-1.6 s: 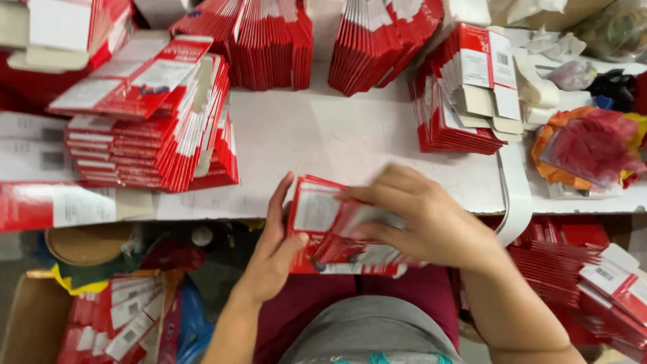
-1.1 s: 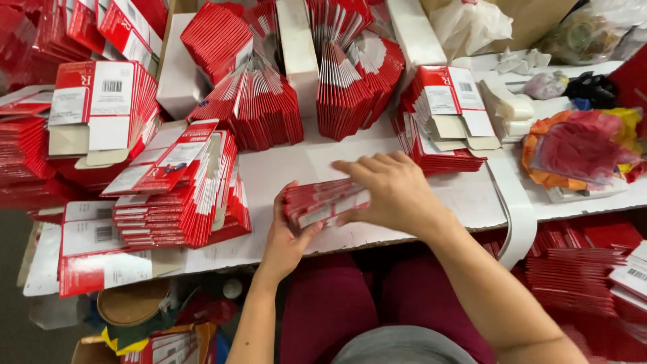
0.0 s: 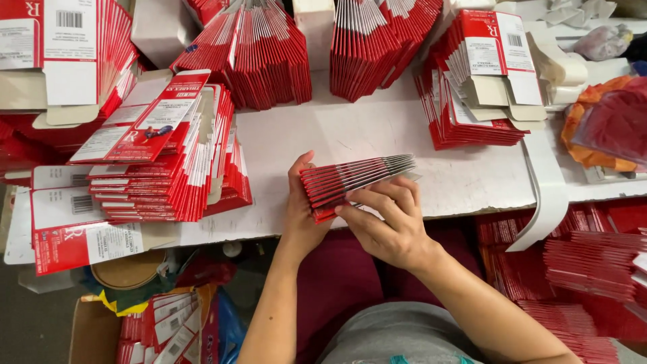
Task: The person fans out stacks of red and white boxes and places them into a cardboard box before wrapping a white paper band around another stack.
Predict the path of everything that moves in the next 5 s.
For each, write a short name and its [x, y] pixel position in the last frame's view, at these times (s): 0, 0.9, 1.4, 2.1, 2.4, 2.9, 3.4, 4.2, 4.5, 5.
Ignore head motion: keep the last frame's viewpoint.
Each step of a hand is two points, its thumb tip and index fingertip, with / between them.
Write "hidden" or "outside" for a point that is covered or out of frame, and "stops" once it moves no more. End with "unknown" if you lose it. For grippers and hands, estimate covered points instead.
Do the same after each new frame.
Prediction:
small stack of flat red and white boxes: [356, 184] [362, 186] [363, 187] [361, 187] [340, 188] [352, 212] [337, 209] [387, 243] [490, 184] [491, 92]
single flat red and white box: hidden hidden hidden hidden hidden [260, 285] [173, 347] hidden hidden hidden
left hand: [347, 199]/[310, 154] [350, 203]/[313, 156] [351, 202]/[315, 156] [350, 206]/[315, 155] [338, 203]/[302, 167] [248, 314]/[239, 312] [166, 362]/outside [340, 251]/[340, 234] [472, 225]/[486, 224] [504, 148]/[530, 109]
right hand: [346, 210]/[340, 209] [345, 222]/[330, 191] [343, 220]/[335, 204] [338, 220]/[331, 183] [328, 221]/[325, 185] [360, 214]/[356, 202] [345, 214]/[337, 197] [402, 292]/[394, 252] [480, 236]/[504, 214] [542, 103]/[500, 110]

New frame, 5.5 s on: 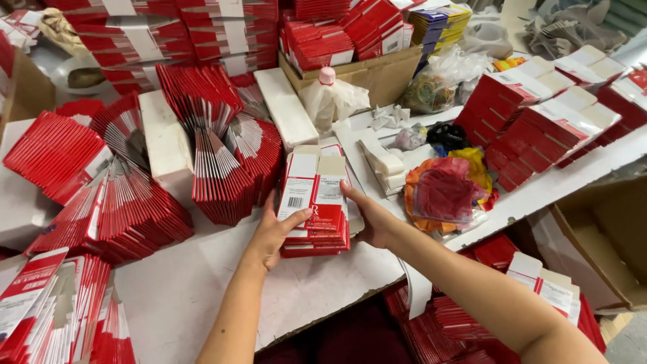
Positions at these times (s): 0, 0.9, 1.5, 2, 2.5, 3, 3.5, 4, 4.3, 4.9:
large stack of flat red and white boxes: [315, 204] [295, 262] [225, 274] [215, 283] [196, 297] [225, 309] [207, 275] [221, 290] [223, 283] [234, 266]
left hand: [308, 213]/[275, 192] [264, 330]/[248, 280] [183, 249]/[229, 258] [178, 260]/[218, 279] [161, 291]/[196, 287] [165, 287]/[201, 293] [137, 313]/[162, 277] [141, 331]/[183, 291] [137, 285]/[200, 288] [247, 232]/[245, 228]
right hand: [344, 183]/[338, 196] [319, 270]/[309, 215] [268, 312]/[205, 255] [259, 320]/[211, 258] [228, 336]/[197, 268] [255, 279]/[249, 228] [286, 250]/[266, 233] [260, 287]/[267, 237] [275, 286]/[280, 236] [269, 262]/[274, 220]

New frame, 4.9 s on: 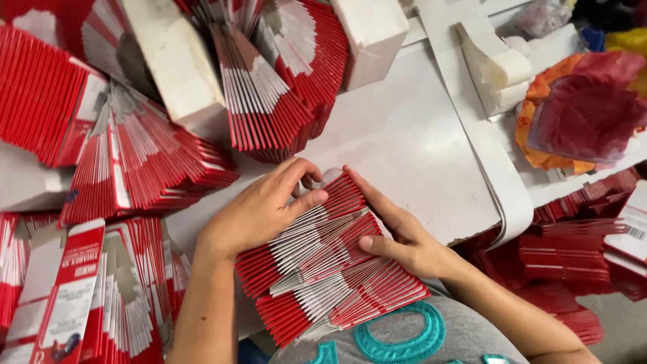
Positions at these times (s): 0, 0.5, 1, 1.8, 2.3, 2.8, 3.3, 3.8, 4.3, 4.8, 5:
large stack of flat red and white boxes: [326, 258] [338, 255] [343, 254] [345, 253] [345, 253] [346, 254] [347, 253] [344, 254] [338, 256] stops
left hand: [326, 198]/[315, 180] [326, 191]/[335, 184] [340, 197]/[335, 183] [342, 198]/[335, 183] [341, 198]/[336, 182] [341, 197]/[335, 181] [318, 196]/[339, 184] [342, 208]/[334, 191] [341, 208]/[334, 193] stops
right hand: [360, 239]/[353, 171] [367, 242]/[356, 171] [371, 242]/[360, 171] [372, 242]/[363, 172] [372, 243]/[363, 173] [374, 245]/[363, 173] [374, 244]/[362, 177] [382, 237]/[366, 195] [380, 240]/[363, 195] [377, 237]/[360, 200] [377, 238]/[361, 203]

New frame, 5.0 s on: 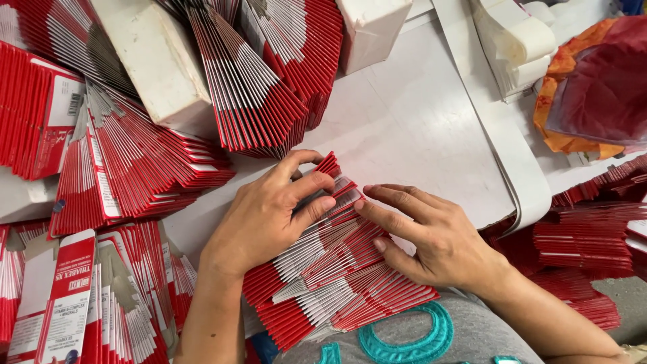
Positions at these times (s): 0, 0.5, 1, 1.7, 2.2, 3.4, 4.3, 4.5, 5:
large stack of flat red and white boxes: [334, 261] [335, 259] [339, 259] [343, 261] [327, 268] [300, 282] [320, 241] [318, 245] [314, 251]
left hand: [333, 203]/[327, 185] [328, 198]/[327, 189] [335, 207]/[329, 192] [341, 213]/[337, 197] [318, 208]/[331, 195] [303, 295]/[207, 289] [310, 286]/[235, 225] [317, 286]/[231, 243] [323, 294]/[220, 257]
right hand: [378, 238]/[358, 202] [379, 240]/[361, 202] [381, 241]/[369, 183] [371, 221]/[353, 172] [378, 345]/[321, 248] [322, 302]/[272, 244] [393, 203]/[336, 137] [419, 229]/[347, 153] [387, 226]/[336, 178]

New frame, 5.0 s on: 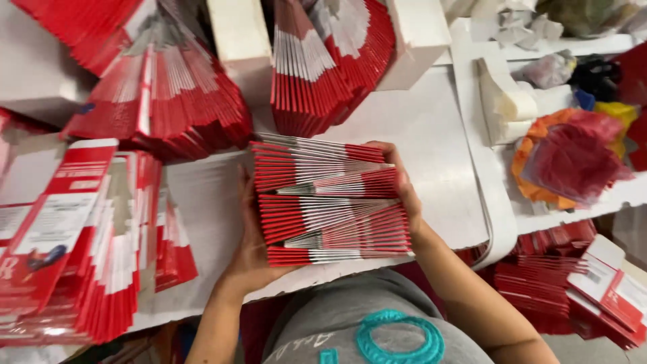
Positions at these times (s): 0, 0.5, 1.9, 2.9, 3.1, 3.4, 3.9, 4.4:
large stack of flat red and white boxes: [332, 200] [330, 210] [314, 230] [318, 206] [316, 217] [307, 226] [289, 213] [310, 229]
left hand: [318, 255]/[253, 178] [316, 268]/[250, 172] [308, 267]/[261, 210] [316, 273]/[294, 171] [310, 270]/[290, 163] [316, 282]/[285, 179] [302, 275]/[269, 167] [301, 277]/[265, 217]
right hand: [406, 178]/[362, 149] [391, 191]/[366, 164] [312, 318]/[273, 184] [331, 256]/[314, 210] [325, 253]/[310, 203] [326, 258]/[312, 200] [328, 251]/[333, 162] [361, 255]/[352, 166]

